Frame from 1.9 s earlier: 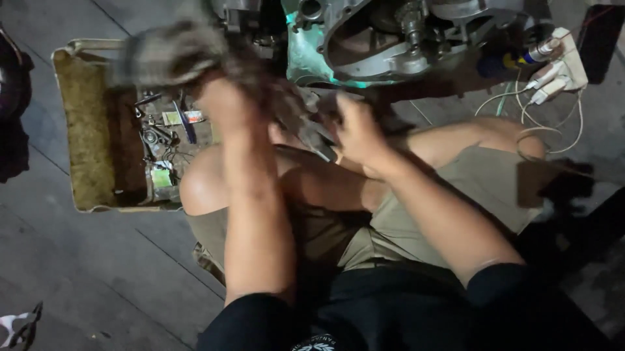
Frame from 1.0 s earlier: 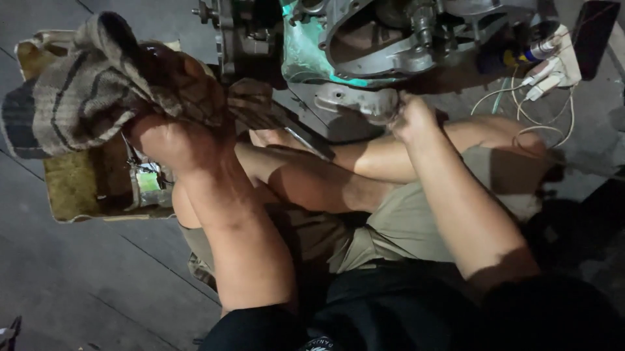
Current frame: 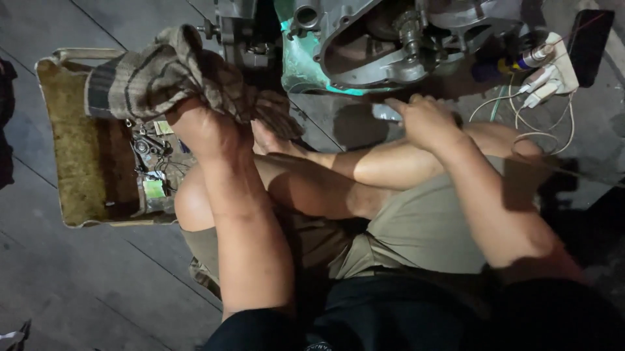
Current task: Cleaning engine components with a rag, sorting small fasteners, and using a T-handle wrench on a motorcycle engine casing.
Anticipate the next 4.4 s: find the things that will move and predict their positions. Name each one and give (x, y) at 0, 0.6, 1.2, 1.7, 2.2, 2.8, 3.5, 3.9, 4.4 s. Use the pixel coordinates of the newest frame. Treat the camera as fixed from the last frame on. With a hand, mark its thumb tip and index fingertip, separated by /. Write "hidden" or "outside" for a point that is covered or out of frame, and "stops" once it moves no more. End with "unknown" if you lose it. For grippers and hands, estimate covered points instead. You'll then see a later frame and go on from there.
striped grey rag: (176, 78) (335, 81) (377, 74) (375, 63) (366, 75) (416, 69) (399, 68) (356, 80) (395, 70)
left hand: (185, 66)/(190, 46) (338, 82)/(357, 75) (352, 89)/(345, 79) (344, 83)/(336, 79) (317, 73)/(345, 65) (333, 87)/(348, 76) (327, 88)/(342, 78) (330, 79)/(345, 81) (340, 80)/(356, 71)
right hand: (405, 125)/(389, 108) (380, 128)/(382, 97) (403, 102)/(401, 100) (366, 117)/(385, 98) (403, 98)/(393, 112) (494, 71)/(494, 57) (464, 75)/(480, 54) (368, 118)/(367, 75) (392, 84)/(418, 36)

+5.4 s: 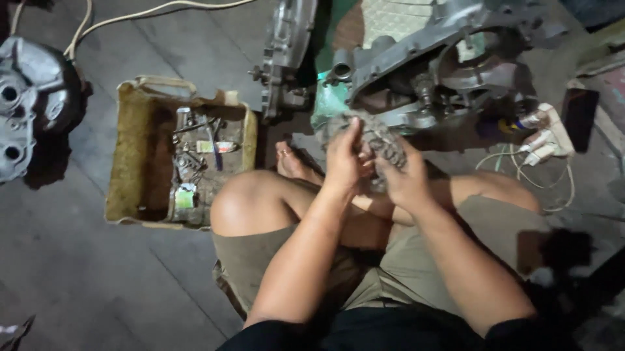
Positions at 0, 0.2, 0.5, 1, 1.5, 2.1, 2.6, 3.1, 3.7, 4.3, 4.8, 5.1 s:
striped grey rag: (379, 142) (401, 156) (412, 119) (419, 115) (433, 116) hidden hidden (359, 157) stops
handful of nuts and washers: hidden hidden (347, 134) (341, 132) (345, 135) (347, 144) (355, 152) hidden hidden hidden hidden hidden
single small nut: hidden hidden hidden hidden hidden hidden (389, 143) (399, 143) (402, 142) (465, 111) (470, 105) (466, 101)
left hand: (353, 118)/(360, 138) (328, 103)/(351, 113) (315, 108)/(355, 91) (288, 118)/(342, 75) (287, 116)/(352, 70) (293, 118)/(360, 79) (323, 120)/(374, 105) (394, 141)/(390, 136) (374, 133)/(379, 143) (303, 81)/(330, 87) (289, 83)/(325, 87) (289, 84)/(326, 88)
right hand: (372, 158)/(377, 144) (407, 160)/(414, 147) (405, 137)/(429, 110) (420, 148)/(451, 104) (446, 148)/(471, 115) (364, 151)/(366, 127) (395, 143)/(387, 138) (406, 146)/(403, 142) (396, 145)/(404, 136) (458, 111)/(469, 106) (463, 101)/(471, 104) (460, 99)/(469, 104)

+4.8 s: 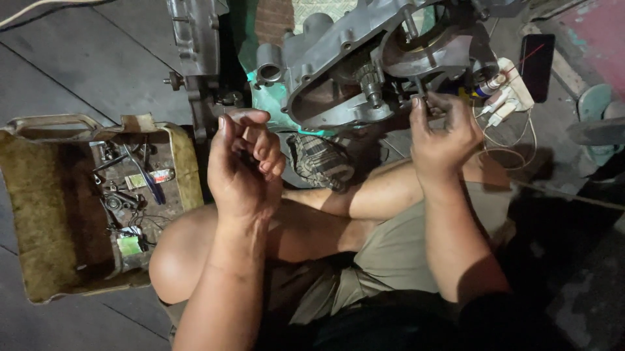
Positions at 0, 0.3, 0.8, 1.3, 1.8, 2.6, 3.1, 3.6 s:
left hand: (216, 119)/(262, 113) (217, 119)/(263, 113) (220, 121)/(263, 115) (206, 132)/(239, 130) (381, 200)/(368, 207) (160, 312)/(152, 317) outside outside
right hand: (418, 96)/(427, 98) (415, 95)/(425, 98) (408, 96)/(423, 103) (424, 124)/(428, 122) (355, 179)/(352, 180) (359, 180)/(368, 212) (348, 186)/(357, 214) (342, 193)/(329, 190)

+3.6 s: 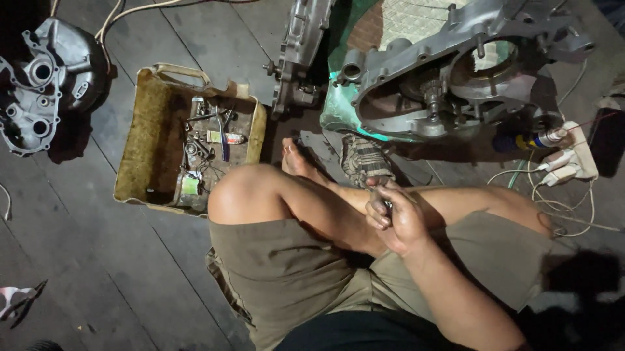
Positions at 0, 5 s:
handful of nuts and washers: (387, 205) (217, 255)
right hand: (385, 187)/(372, 182) (215, 220)/(169, 236)

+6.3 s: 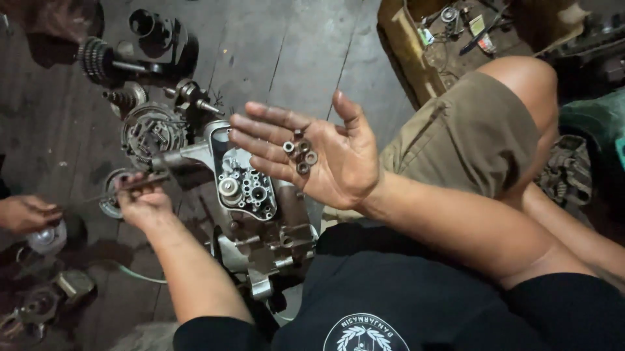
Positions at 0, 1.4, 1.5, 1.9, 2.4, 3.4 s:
handful of nuts and washers: (300, 153) outside outside outside (598, 187) (389, 140)
T-handle socket wrench: (112, 193) outside outside outside (602, 175) (376, 132)
left hand: (114, 195)/(119, 183) (611, 215)/(602, 202) (616, 227)/(608, 214) (622, 229)/outside (345, 123)/(373, 124) (36, 214)/(54, 170)
right hand: (335, 95)/(250, 109) outside outside outside outside/(622, 139) (400, 91)/(387, 96)

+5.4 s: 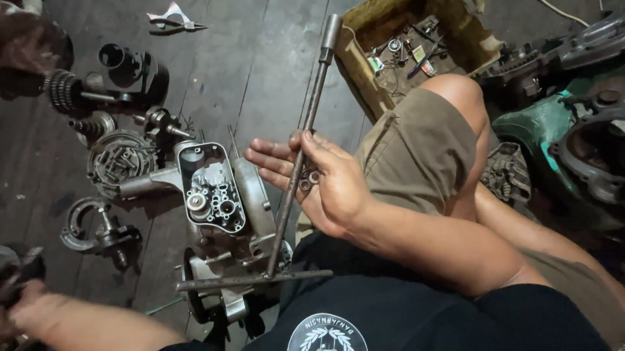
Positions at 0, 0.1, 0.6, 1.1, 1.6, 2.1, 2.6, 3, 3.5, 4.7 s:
handful of nuts and washers: (309, 178) (309, 180) (328, 176) (432, 140) (518, 144) (550, 136) (545, 128) (524, 127) (507, 128) (450, 144)
T-handle socket wrench: (301, 161) (301, 164) (319, 164) (423, 131) (517, 131) (552, 124) (549, 119) (528, 117) (510, 118) (445, 133)
bunch of hand tools: (21, 275) (32, 272) (73, 259) (57, 134) (403, 34) (416, 49) stops
dark-handled pliers: (178, 27) (178, 27) (178, 27) (178, 27) (178, 27) (178, 27) (194, 15) (219, 26) (268, 36) hidden
left hand: (10, 286)/(24, 290) outside/(2, 292) (33, 296)/(26, 265) (60, 121)/(60, 120) (403, 50)/(403, 56) (354, 2)/(353, 4) (207, 46)/(203, 33) (227, 59)/(217, 47) (261, 60)/(255, 60) (172, 162)/(145, 143)
right hand: (308, 134)/(297, 150) (310, 134)/(300, 152) (332, 131)/(322, 146) (451, 95)/(438, 102) (555, 110)/(540, 113) (589, 112)/(571, 109) (586, 107)/(570, 106) (559, 105)/(543, 104) (535, 109)/(523, 102) (464, 107)/(446, 113)

